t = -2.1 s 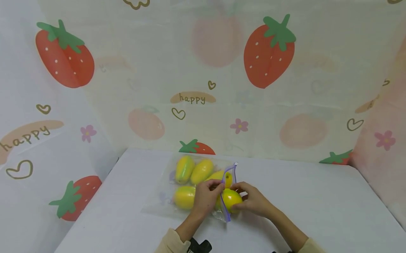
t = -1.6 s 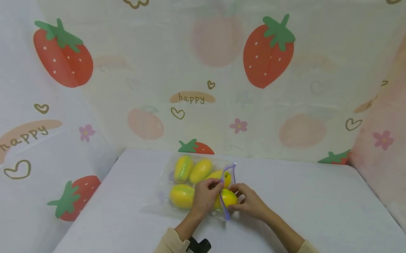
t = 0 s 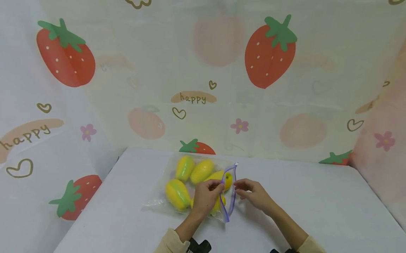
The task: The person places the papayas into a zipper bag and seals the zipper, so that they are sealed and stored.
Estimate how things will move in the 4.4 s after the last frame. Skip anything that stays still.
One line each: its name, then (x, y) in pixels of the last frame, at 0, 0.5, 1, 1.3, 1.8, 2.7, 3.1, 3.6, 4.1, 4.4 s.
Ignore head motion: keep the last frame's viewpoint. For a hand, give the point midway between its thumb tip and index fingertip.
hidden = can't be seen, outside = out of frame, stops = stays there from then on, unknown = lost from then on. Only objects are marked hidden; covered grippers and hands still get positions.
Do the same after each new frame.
clear zipper bag with purple seal: (193, 188) (193, 188) (193, 189) (193, 189) (193, 189) (194, 189) (195, 191) (197, 189) (203, 187) (203, 186)
left hand: (221, 179) (221, 180) (221, 180) (221, 181) (221, 181) (223, 184) (225, 188) (225, 174) (225, 151) (227, 147)
right hand: (230, 183) (234, 176) (235, 168) (236, 165) (231, 163) (231, 160) (231, 160) (230, 157) (229, 154) (229, 154)

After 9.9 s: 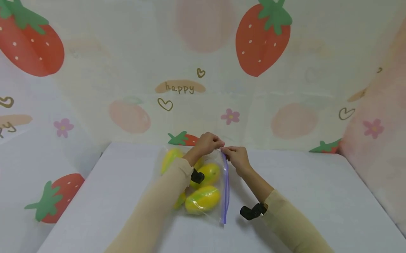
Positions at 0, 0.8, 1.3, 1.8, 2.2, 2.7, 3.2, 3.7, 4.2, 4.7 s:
clear zipper bag with purple seal: (193, 183) (192, 179) (192, 180) (191, 179) (185, 179) (191, 184) (194, 185) stops
left hand: (220, 143) (211, 138) (212, 141) (208, 139) (204, 138) (213, 142) (218, 143) stops
right hand: (218, 148) (214, 155) (214, 155) (217, 171) (217, 202) (222, 211) (223, 212) (225, 212) (225, 215) (226, 212)

